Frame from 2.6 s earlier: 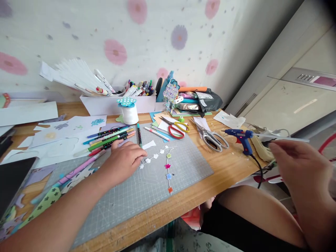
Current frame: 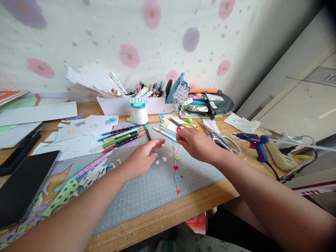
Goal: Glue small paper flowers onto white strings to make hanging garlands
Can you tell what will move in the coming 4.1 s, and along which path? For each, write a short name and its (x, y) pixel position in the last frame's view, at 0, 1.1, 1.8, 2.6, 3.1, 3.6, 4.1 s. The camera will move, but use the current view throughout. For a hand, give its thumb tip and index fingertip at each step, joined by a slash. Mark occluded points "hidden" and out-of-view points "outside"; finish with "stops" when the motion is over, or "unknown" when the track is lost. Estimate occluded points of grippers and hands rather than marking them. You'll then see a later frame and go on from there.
string garland with white-backed yellow and red paper flowers: (164, 158) (179, 153) (170, 161) (174, 160) (174, 157) (171, 161) (169, 143)
left hand: (155, 153)/(164, 142) (176, 172)/(179, 154) (171, 167)/(172, 166) (172, 176)/(170, 173) (173, 173)/(171, 169) (166, 173)/(165, 161) (165, 163)/(159, 159)
right hand: (181, 140)/(181, 144) (196, 128)/(187, 131) (187, 125)/(181, 127) (193, 122)/(190, 121) (193, 122)/(191, 121) (190, 114)/(183, 113) (195, 117)/(184, 116)

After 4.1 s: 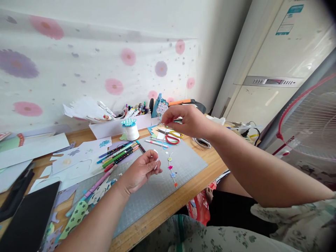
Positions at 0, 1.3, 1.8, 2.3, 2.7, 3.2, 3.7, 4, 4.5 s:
string garland with white-backed yellow and red paper flowers: (160, 146) (173, 146) (166, 147) (158, 142) (162, 144) (165, 146) (164, 147) (161, 138) (159, 139)
left hand: (160, 161)/(156, 161) (174, 140)/(172, 141) (165, 132)/(163, 137) (155, 127)/(154, 131) (159, 129)/(158, 133) (164, 130)/(162, 135) (164, 130)/(162, 134) (160, 128)/(158, 133) (157, 127)/(155, 131)
right hand: (171, 125)/(165, 126) (173, 137)/(171, 136) (188, 127)/(188, 126) (196, 127)/(197, 128) (177, 139)/(172, 137) (168, 143)/(169, 145) (164, 147)/(165, 147) (170, 142)/(172, 144) (192, 122)/(194, 125)

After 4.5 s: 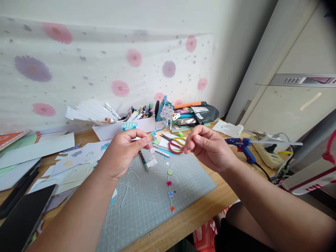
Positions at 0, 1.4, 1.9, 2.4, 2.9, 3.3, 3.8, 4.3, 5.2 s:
string garland with white-backed yellow and red paper flowers: (152, 153) hidden (153, 161) (152, 163) (155, 160) (163, 175) (167, 182) (172, 179) (168, 171)
string garland with green, pink, blue and orange paper flowers: (170, 188) (170, 188) (170, 188) (170, 189) (172, 163) (172, 170) (195, 175) (189, 171) (189, 168)
right hand: (195, 136)/(196, 139) (194, 139)/(190, 138) (175, 166)/(171, 168) (175, 164)/(174, 168) (176, 149)/(175, 147) (172, 149)/(167, 145) (194, 157)/(190, 154) (185, 151)/(182, 150) (201, 172)/(197, 169)

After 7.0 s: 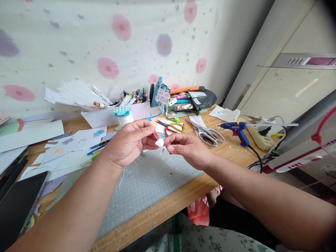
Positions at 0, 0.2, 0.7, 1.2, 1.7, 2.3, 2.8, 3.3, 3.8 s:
string garland with white-backed yellow and red paper flowers: (161, 149) (161, 151) (160, 143) (153, 140) (143, 138) (151, 142) (150, 140) (145, 140) (202, 174)
left hand: (158, 128)/(155, 133) (158, 129)/(154, 132) (153, 125)/(149, 130) (144, 119)/(141, 124) (134, 115)/(132, 120) (140, 118)/(138, 122) (138, 117)/(135, 121) (138, 117)/(135, 121) (196, 148)/(189, 152)
right hand: (166, 151)/(164, 146) (164, 149)/(166, 147) (167, 145)/(171, 151) (167, 148)/(171, 154) (166, 153)/(169, 150) (158, 152)/(159, 155) (165, 154)/(166, 158) (198, 164)/(195, 170) (236, 164)/(231, 163)

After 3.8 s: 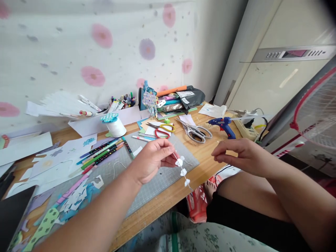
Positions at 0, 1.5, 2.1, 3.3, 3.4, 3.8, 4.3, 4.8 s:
string garland with white-backed yellow and red paper flowers: (183, 172) (176, 161) (174, 164) stops
left hand: (177, 148)/(171, 152) (158, 147)/(157, 148) (157, 147)/(162, 145) (163, 139)/(165, 144) (163, 138)/(165, 143) (146, 141)/(150, 144) (154, 150)/(154, 151) (151, 153)/(151, 157)
right hand: (215, 159)/(213, 158) (194, 166)/(192, 166) (167, 151)/(171, 147) (174, 143)/(171, 146) (174, 143)/(171, 146) (180, 136)/(178, 138) (181, 135)/(180, 136) (183, 136)/(182, 138)

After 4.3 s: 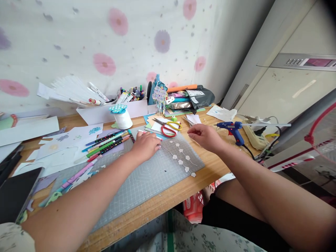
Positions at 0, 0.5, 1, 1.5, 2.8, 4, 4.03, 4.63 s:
left hand: (159, 146)/(160, 147) (156, 149)/(156, 152) (151, 159)/(151, 162) (150, 160)/(154, 160) (151, 158)/(151, 162) (104, 159)/(113, 155) (106, 159)/(114, 156) (118, 160)/(120, 163)
right hand: (190, 134)/(189, 135) (191, 136)/(190, 137) (192, 146)/(190, 148) (183, 138)/(181, 139) (183, 147)/(179, 149) (130, 154)/(125, 154) (128, 156)/(124, 155) (126, 153)/(126, 156)

